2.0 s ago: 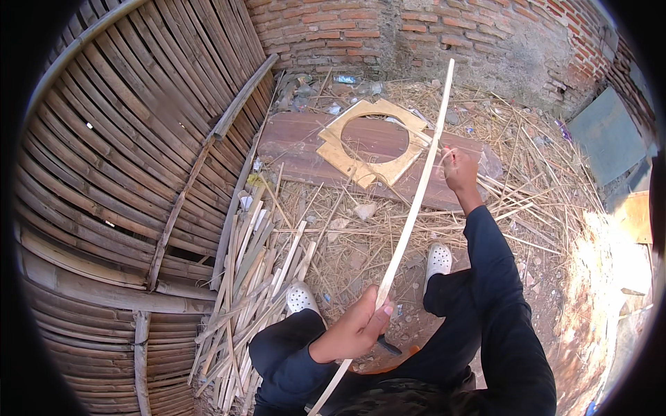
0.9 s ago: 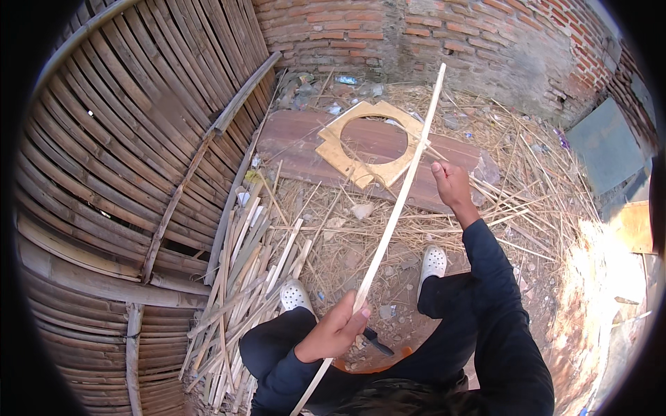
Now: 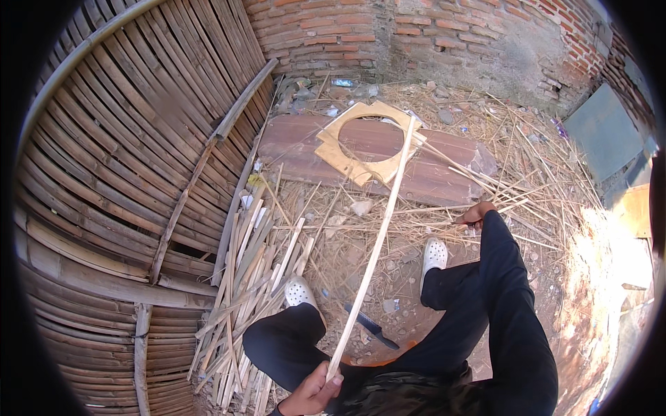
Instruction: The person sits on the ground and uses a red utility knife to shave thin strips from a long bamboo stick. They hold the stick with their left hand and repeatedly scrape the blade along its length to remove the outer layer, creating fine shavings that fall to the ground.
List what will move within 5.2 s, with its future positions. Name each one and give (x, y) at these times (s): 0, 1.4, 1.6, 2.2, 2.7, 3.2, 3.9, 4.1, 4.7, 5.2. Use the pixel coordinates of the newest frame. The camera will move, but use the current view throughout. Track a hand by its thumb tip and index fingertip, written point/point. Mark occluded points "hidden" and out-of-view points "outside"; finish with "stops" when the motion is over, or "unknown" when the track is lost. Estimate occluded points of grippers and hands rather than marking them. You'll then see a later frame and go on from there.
long pale bamboo stick: (373, 262) (356, 216) (366, 218) (368, 210) (400, 232) (358, 214) (359, 207) (343, 212) (363, 215) (359, 217)
red utility knife: hidden (371, 228) (396, 183) (379, 223) (455, 154) (402, 204) (380, 209) (369, 239) (389, 184) (371, 215)
left hand: (343, 376)/(340, 378) (357, 247)/(361, 252) (364, 255)/(366, 261) (361, 257)/(368, 261) (386, 292)/(387, 295) (360, 269)/(360, 271) (366, 263)/(365, 266) (351, 255)/(353, 256) (361, 272)/(364, 272) (362, 274)/(359, 277)
right hand: (452, 219)/(469, 229) (358, 226)/(378, 218) (381, 190)/(401, 190) (369, 226)/(390, 223) (447, 147)/(456, 159) (390, 213)/(406, 209) (364, 215)/(383, 216) (357, 248)/(377, 232) (374, 192)/(394, 195) (359, 225)/(380, 218)

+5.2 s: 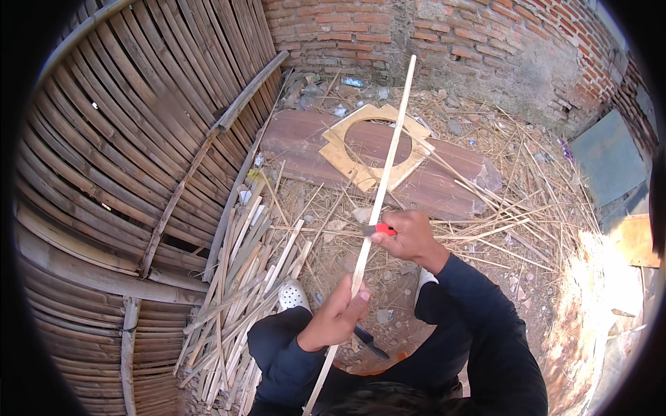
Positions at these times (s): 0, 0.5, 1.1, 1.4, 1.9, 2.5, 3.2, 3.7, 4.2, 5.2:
long pale bamboo stick: (370, 233) (392, 234) (428, 249) (368, 238) (372, 233) (372, 241) (367, 237) (361, 242) (388, 246) (358, 251)
red utility knife: (382, 230) (423, 190) (489, 156) (439, 191) (383, 241) (394, 222) (378, 251) (382, 216) (423, 182) (398, 214)
left hand: (369, 293)/(364, 295) (377, 308)/(372, 308) (382, 342)/(379, 340) (361, 306)/(360, 307) (366, 302)/(365, 302) (365, 300)/(365, 304) (361, 304)/(359, 307) (366, 298)/(362, 301) (372, 324)/(368, 326) (356, 303)/(355, 306)
right hand: (368, 240)/(390, 233) (407, 197)/(421, 203) (485, 150)/(483, 170) (423, 189)/(437, 202) (369, 252)/(388, 244) (376, 237)/(399, 233) (366, 267)/(392, 252) (369, 226)/(396, 221) (407, 189)/(423, 198) (461, 169)/(467, 190)

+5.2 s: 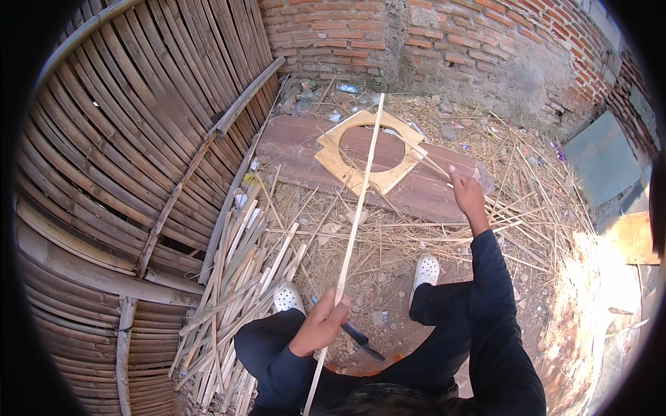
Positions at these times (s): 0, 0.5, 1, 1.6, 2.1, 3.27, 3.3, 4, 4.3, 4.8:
long pale bamboo stick: (350, 250) (353, 242) (358, 233) (365, 238) (379, 243) (353, 235) (351, 238) (350, 232) (359, 235) (364, 237)
red utility knife: (388, 214) (375, 230) (363, 255) (387, 212) (413, 186) (359, 263) (361, 256) (368, 238) (380, 222) (382, 223)
right hand: (449, 170)/(456, 191) (363, 242)/(382, 232) (352, 268)/(372, 255) (373, 217)/(394, 218) (399, 187)/(418, 195) (351, 264)/(374, 255) (351, 262)/(374, 254) (353, 246)/(379, 239) (366, 232)/(392, 223) (370, 225)/(394, 219)

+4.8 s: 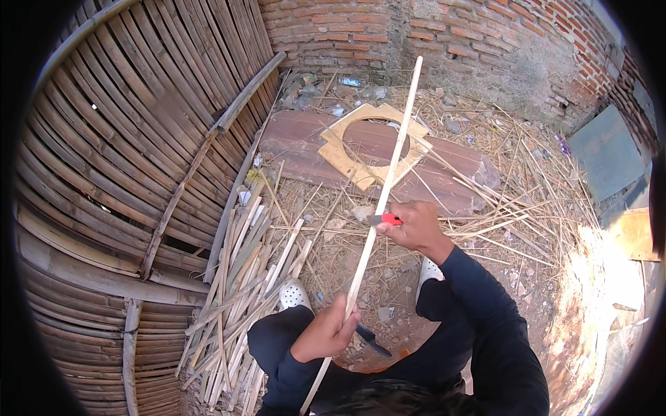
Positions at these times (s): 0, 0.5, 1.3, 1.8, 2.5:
long pale bamboo stick: (371, 234) (406, 244) (366, 226) (366, 225) (369, 235)
red utility knife: (389, 219) (385, 228) (377, 242) (370, 261) (393, 197)
left hand: (360, 316)/(352, 310) (372, 334)/(365, 329) (353, 303)/(364, 301) (359, 309)/(356, 312) (364, 313)/(361, 313)
right hand: (377, 222)/(401, 215) (456, 143)/(460, 165) (363, 258)/(385, 246) (356, 275)/(382, 257) (379, 212)/(401, 204)

